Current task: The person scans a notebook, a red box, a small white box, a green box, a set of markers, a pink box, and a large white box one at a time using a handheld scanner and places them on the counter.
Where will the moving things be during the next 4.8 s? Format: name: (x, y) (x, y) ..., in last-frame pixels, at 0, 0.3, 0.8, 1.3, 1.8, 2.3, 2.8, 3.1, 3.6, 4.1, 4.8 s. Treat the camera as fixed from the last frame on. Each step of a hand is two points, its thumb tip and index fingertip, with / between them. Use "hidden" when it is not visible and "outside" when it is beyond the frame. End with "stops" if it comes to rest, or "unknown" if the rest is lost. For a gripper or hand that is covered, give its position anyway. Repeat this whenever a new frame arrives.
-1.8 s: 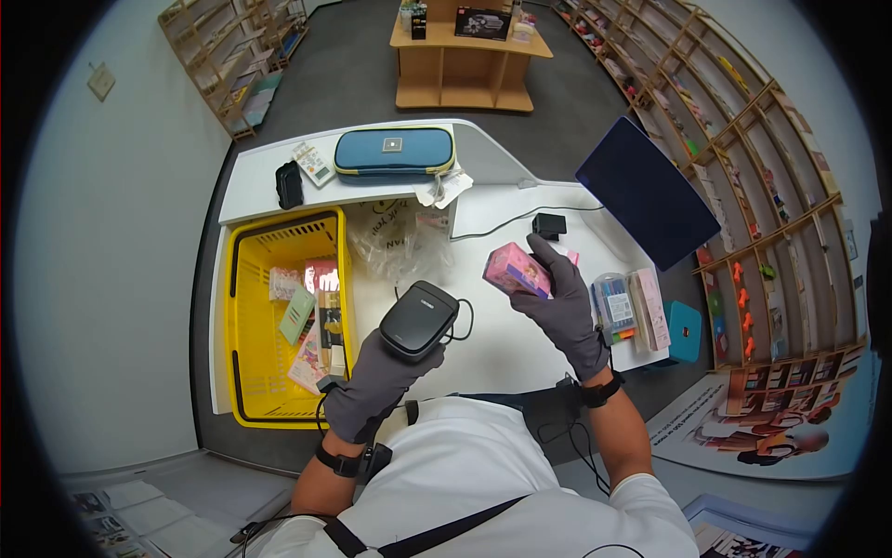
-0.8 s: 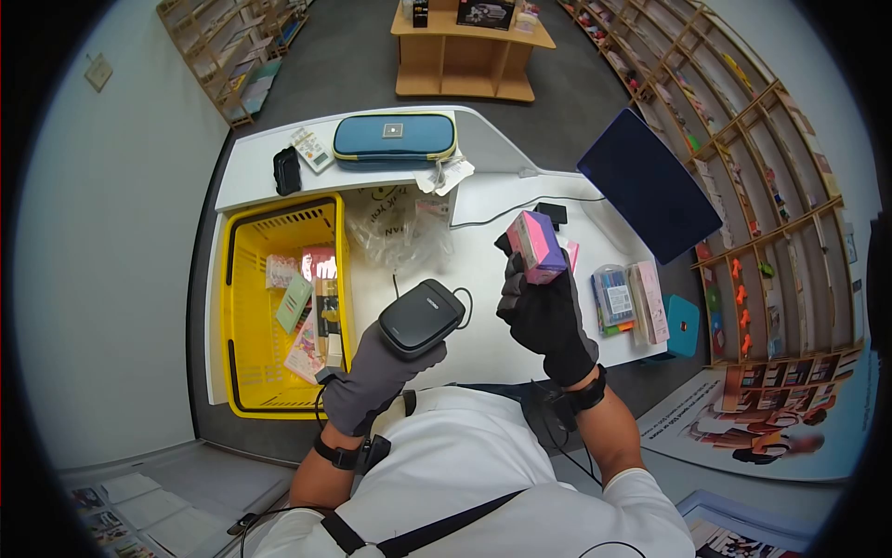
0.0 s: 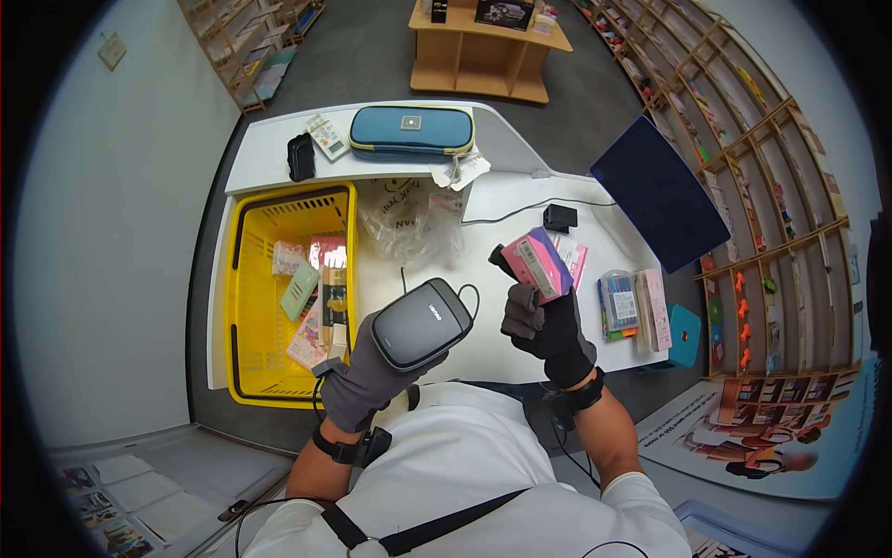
black handheld barcode scanner: (421, 324) (426, 318) (429, 328) (419, 340) (397, 294) (356, 268) (375, 271) (375, 271) (381, 279) (409, 293) (441, 316)
small pink and purple box: (537, 265) (532, 266) (516, 257) (364, 276) (300, 360) stops
clear case of colored markers: (619, 301) (619, 301) (619, 301) (619, 301) (619, 301) (619, 301) (619, 301) (618, 291) (620, 270) (556, 237) (534, 232)
left hand: (442, 358)/(434, 328) (449, 348)/(437, 317) (435, 353)/(421, 329) (439, 379)/(426, 325) (421, 327)/(426, 310) (381, 282)/(391, 269) (398, 290)/(403, 278) (401, 287)/(409, 275) (412, 298)/(410, 278) (434, 327)/(430, 309) (458, 347)/(447, 338)
right hand: (551, 264)/(498, 259) (546, 264)/(494, 260) (532, 255)/(486, 261) (383, 283)/(364, 276) (470, 270)/(459, 252) (584, 285)/(614, 265) (607, 319)/(628, 295) (613, 313)/(628, 290) (619, 285)/(625, 274) (567, 266)/(556, 249) (551, 251)/(534, 237)

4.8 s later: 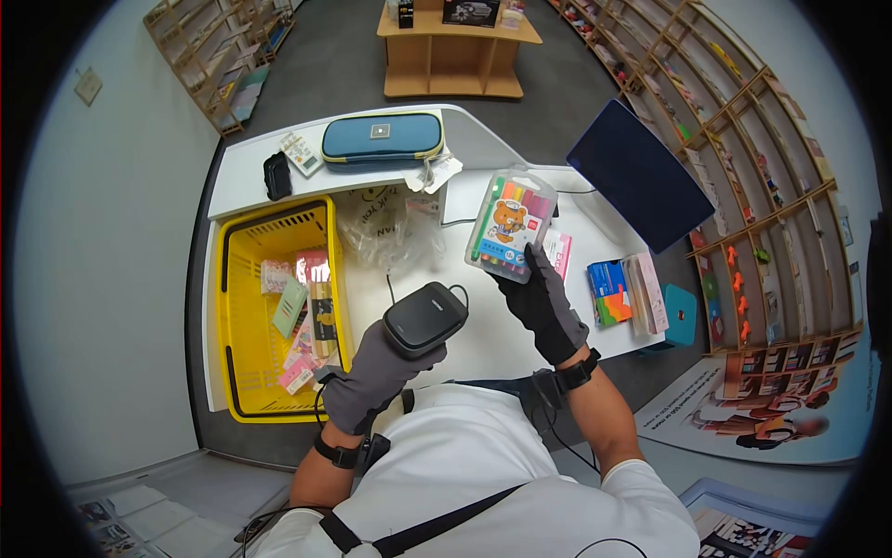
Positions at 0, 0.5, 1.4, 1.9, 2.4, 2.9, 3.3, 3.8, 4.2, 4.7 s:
black handheld barcode scanner: (424, 318) (406, 309) (419, 323) (419, 325) (420, 329) (416, 337) (409, 330) (389, 301) (385, 323) (384, 318)
clear case of colored markers: (510, 226) (506, 230) (544, 252) (556, 258) (569, 256) (574, 266) (574, 267) (500, 257) (365, 251) (296, 305)
left hand: (443, 348)/(432, 340) (435, 341)/(431, 328) (444, 362)/(439, 324) (440, 361)/(438, 335) (434, 365)/(430, 327) (429, 388)/(428, 323) (425, 376)/(424, 322) (418, 338)/(412, 311) (410, 357)/(403, 327) (409, 347)/(403, 321)
right hand: (530, 243)/(512, 231) (527, 246)/(506, 239) (524, 269)/(490, 245) (536, 263)/(503, 242) (549, 258)/(516, 235) (552, 258)/(522, 234) (555, 261)/(521, 240) (494, 261)/(462, 259) (389, 268)/(379, 267) (390, 282)/(377, 269)

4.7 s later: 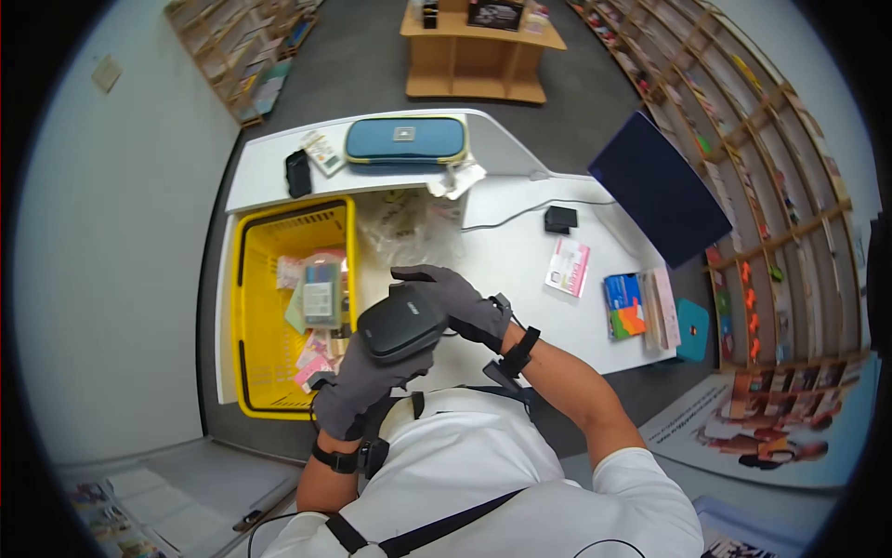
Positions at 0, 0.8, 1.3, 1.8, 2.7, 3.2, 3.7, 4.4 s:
black handheld barcode scanner: (401, 324) (408, 307) (414, 312) (422, 309) (409, 309) (436, 331) (473, 314) (495, 278)
long pink pen box: (665, 307) (665, 307) (663, 298) (621, 258) (542, 223) (579, 269) (613, 247) (589, 210)
left hand: (426, 354)/(421, 327) (430, 336)/(430, 318) (435, 347)/(433, 321) (445, 347)/(443, 323) (436, 347)/(433, 322) (468, 362)/(463, 342) (509, 345)/(501, 327) (525, 310)/(515, 292)
right hand: (409, 287)/(396, 273) (646, 313)/(677, 292) (652, 333)/(675, 314) (603, 308)/(613, 287) (558, 263)/(516, 241) (578, 276)/(525, 254) (606, 287)/(558, 260) (589, 235)/(568, 228)

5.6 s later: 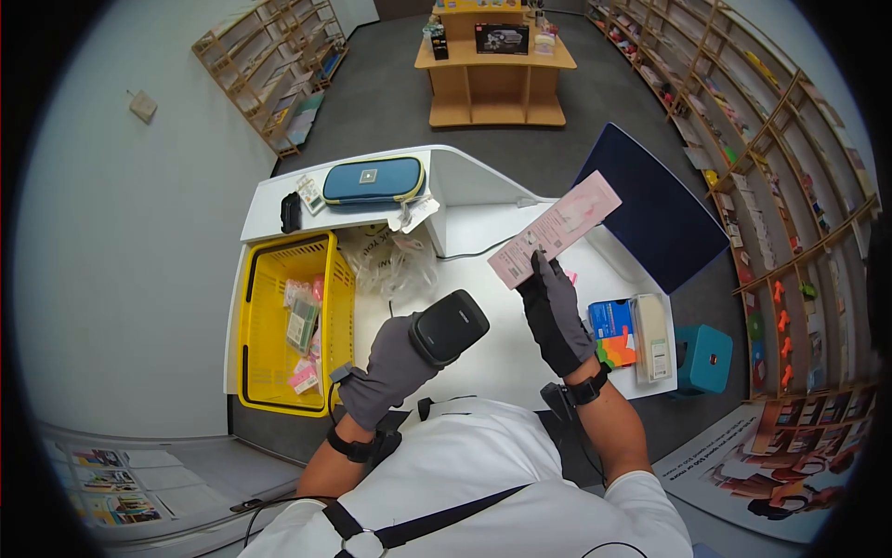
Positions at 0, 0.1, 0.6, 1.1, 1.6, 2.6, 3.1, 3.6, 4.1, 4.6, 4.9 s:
black handheld barcode scanner: (449, 326) (448, 330) (433, 343) (404, 353) (386, 375) (438, 324) (433, 328) (445, 328) stops
long pink pen box: (555, 229) (554, 231) (542, 240) (419, 263) (314, 338) stops
large cream case in clear box: (651, 338) (651, 338) (651, 338) (651, 338) (651, 338) (650, 322) (626, 311) (569, 298) (560, 291) (580, 291) (594, 289)
left hand: (450, 352)/(437, 340) (449, 355)/(437, 343) (431, 368)/(421, 353) (407, 383)/(393, 363) (409, 401)/(392, 373) (457, 352)/(453, 342) (454, 356)/(446, 343) (463, 355)/(451, 349) stops
right hand: (543, 253)/(529, 243) (542, 254)/(527, 245) (510, 279)/(513, 265) (426, 310)/(420, 307) (344, 351)/(325, 333) (638, 338)/(671, 313) (617, 343)/(649, 305) (610, 291)/(548, 277) (599, 282)/(541, 262) (613, 280)/(563, 267) (619, 275)/(561, 257)

